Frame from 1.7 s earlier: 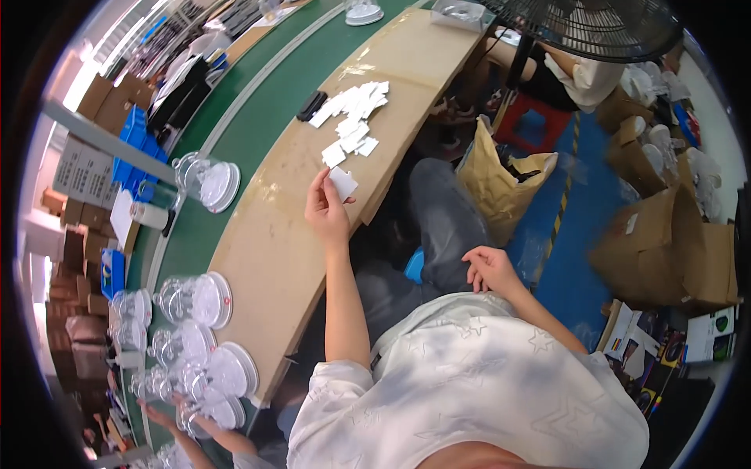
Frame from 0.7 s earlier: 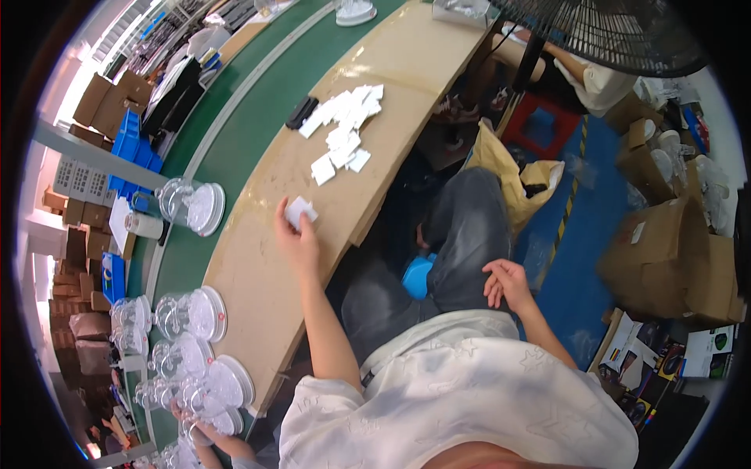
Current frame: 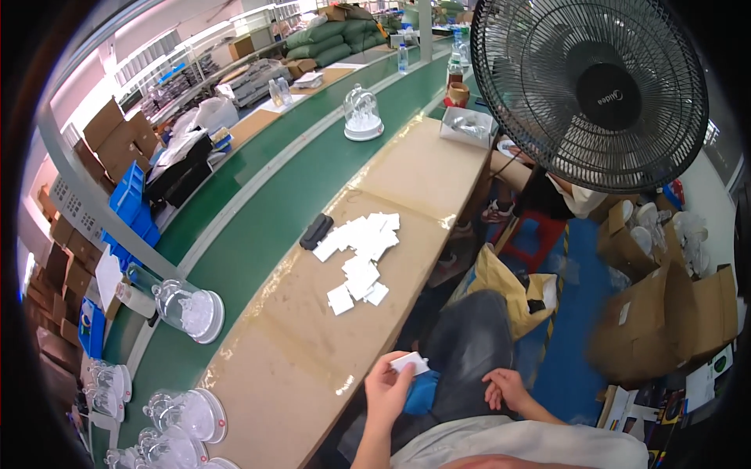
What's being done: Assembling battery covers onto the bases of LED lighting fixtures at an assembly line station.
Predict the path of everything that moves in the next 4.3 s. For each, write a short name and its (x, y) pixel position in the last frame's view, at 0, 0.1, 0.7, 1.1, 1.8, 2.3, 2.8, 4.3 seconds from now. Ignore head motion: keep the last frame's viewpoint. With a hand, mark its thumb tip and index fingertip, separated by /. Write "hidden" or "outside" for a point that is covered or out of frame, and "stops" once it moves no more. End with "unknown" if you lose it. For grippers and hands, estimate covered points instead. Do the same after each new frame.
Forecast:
white square battery cover: (410, 365) (384, 358) (372, 362) (384, 381) hidden hidden (447, 373) (488, 330)
clear dome lamp with white base: (363, 115) (363, 115) (363, 115) (363, 115) (363, 115) (363, 115) (363, 115) (300, 139)
left hand: (411, 364)/(406, 354) (384, 357)/(379, 347) (367, 361)/(362, 344) (380, 380)/(380, 372) (351, 396)/(352, 402) (363, 392)/(365, 392) (442, 371)/(444, 356) (274, 133)/(283, 136)
right hand: (492, 374)/(484, 381) (493, 372)/(485, 380) (493, 371)/(485, 378) (493, 373)/(485, 380) (491, 370)/(483, 378) (490, 369)/(482, 378) (445, 374)/(439, 365) (491, 330)/(498, 313)

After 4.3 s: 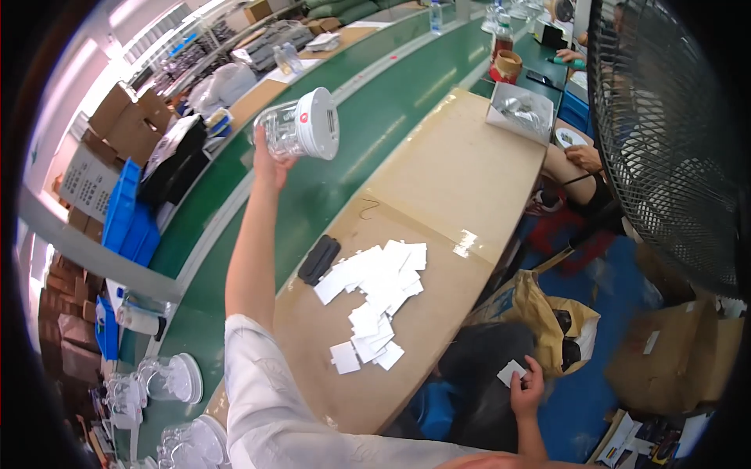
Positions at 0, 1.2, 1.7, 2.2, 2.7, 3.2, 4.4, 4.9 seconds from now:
white square battery cover: (512, 374) (511, 386) (504, 417) outside outside (423, 457) (347, 432) (353, 429)
clear dome lamp with white base: (299, 127) (235, 343) (235, 384) (280, 389) (282, 399) (317, 358) (330, 368) (332, 369)
left hand: (262, 125)/(278, 123) (236, 320)/(264, 288) (225, 340)/(247, 307) (240, 340)/(267, 300) (255, 349)/(298, 320) (251, 318)/(294, 286) (262, 316)/(300, 291) unknown
right hand: (515, 374)/(526, 357) (518, 383)/(514, 377) (506, 418)/(524, 381) outside outside outside/(435, 455) (369, 442)/(369, 424) (378, 438)/(374, 422)

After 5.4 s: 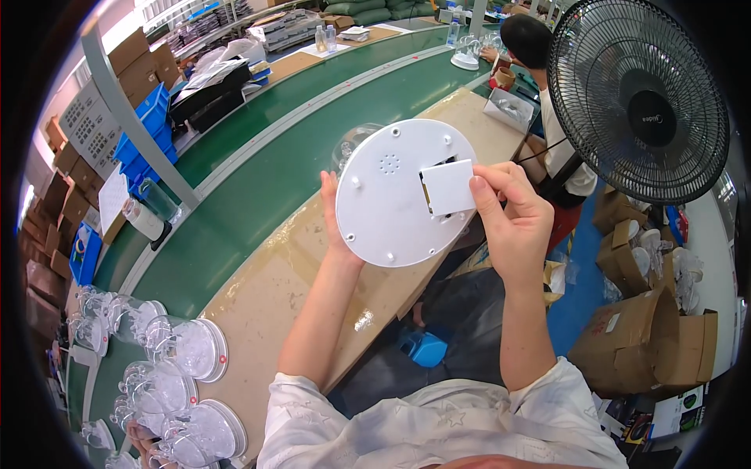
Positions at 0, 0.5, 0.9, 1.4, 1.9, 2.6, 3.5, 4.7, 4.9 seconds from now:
white square battery cover: (449, 188) (439, 189) (448, 209) (461, 188) hidden hidden hidden hidden hidden
clear dome lamp with white base: (404, 191) (398, 192) (402, 206) (413, 187) (255, 174) (237, 203) (226, 225) stops
yellow woven sack: (552, 281) (552, 281) (552, 281) (552, 281) (552, 281) (552, 281) (552, 281) (528, 276) (523, 276)
left hand: (327, 174)/(371, 161) (322, 174)/(364, 161) (326, 176)/(372, 167) (323, 161)/(379, 153) (260, 158)/(208, 148) (258, 206)/(204, 203) (412, 356)/(405, 342) (408, 346)/(404, 338) (405, 346)/(401, 338)
right hand: (471, 183)/(470, 169) (464, 186)/(466, 173) (461, 196)/(480, 150) (472, 199)/(463, 169) (491, 319)/(488, 317) (487, 311)/(481, 310) (491, 323)/(487, 321) (516, 306)/(535, 295) (516, 311)/(524, 304)

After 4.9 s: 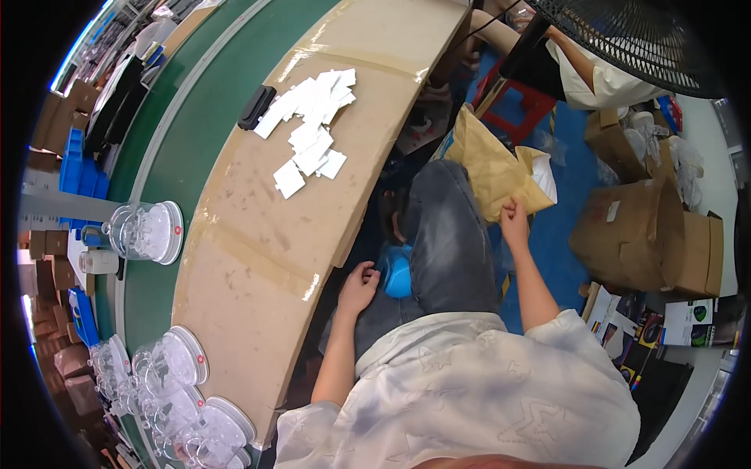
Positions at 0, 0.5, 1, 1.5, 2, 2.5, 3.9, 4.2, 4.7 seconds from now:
blue plastic drink bottle: hidden hidden hidden hidden hidden hidden hidden (438, 143) (451, 267)
left hand: (377, 273)/(372, 263) (374, 279)/(369, 269) (377, 272)/(371, 262) (370, 284)/(378, 266) (352, 232)/(348, 212) (366, 254)/(341, 231) (356, 216)/(348, 200) (366, 207)/(361, 194) (453, 290)/(453, 248)
right hand: (500, 207)/(508, 198) (490, 229)/(486, 225) (489, 212)/(486, 207) (461, 172)/(459, 166) (390, 151)/(384, 145) (343, 185)/(333, 181) (409, 178)/(405, 162) (443, 159)/(448, 134) (460, 283)/(449, 248)

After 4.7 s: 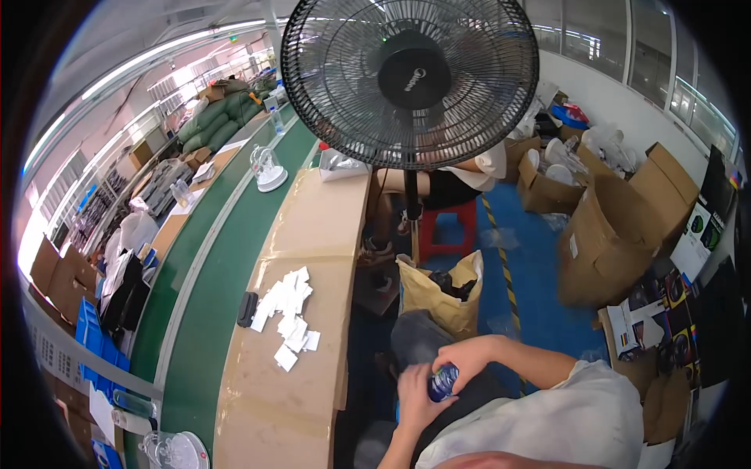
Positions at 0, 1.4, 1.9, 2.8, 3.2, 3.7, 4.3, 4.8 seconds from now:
blue plastic drink bottle: (442, 382) (443, 389) (432, 409) (420, 399) (415, 395) (399, 387) (391, 372) (385, 373)
left hand: (455, 397)/(435, 367) (452, 408)/(438, 383) (438, 437)/(439, 402) (432, 386)/(411, 326) (414, 352)/(399, 310) (399, 302)/(363, 308) (393, 288)/(346, 299) (389, 282)/(331, 297)
right hand: (456, 389)/(435, 370) (442, 367)/(445, 367) (451, 385)/(424, 379) (428, 388)/(423, 371) (425, 391)/(419, 373) stops

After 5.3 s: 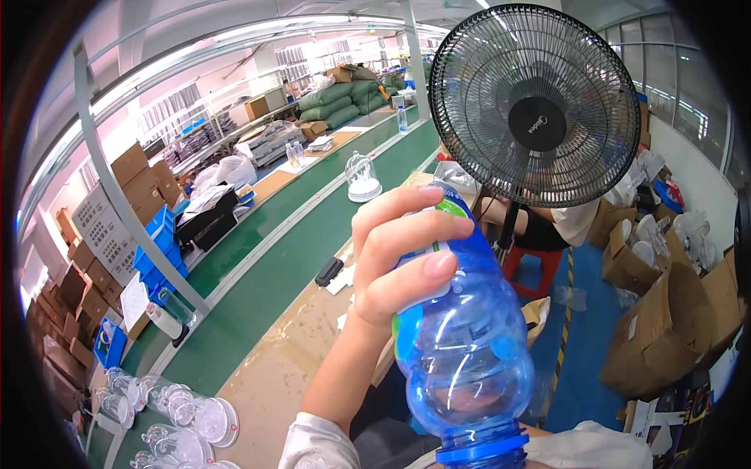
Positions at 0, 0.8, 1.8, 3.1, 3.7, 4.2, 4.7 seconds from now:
blue plastic drink bottle: (462, 328) hidden (466, 316) (444, 412) (448, 426) (448, 427) (440, 419)
blue bottle cap: hidden hidden hidden (462, 392) (468, 410) (463, 408) (456, 398)
right hand: (449, 404)/(451, 390) (449, 403)/(452, 390) (450, 404)/(453, 390) (473, 401)/(458, 386) (466, 398)/(462, 404) (458, 400)/(456, 404) (449, 401)/(443, 396)

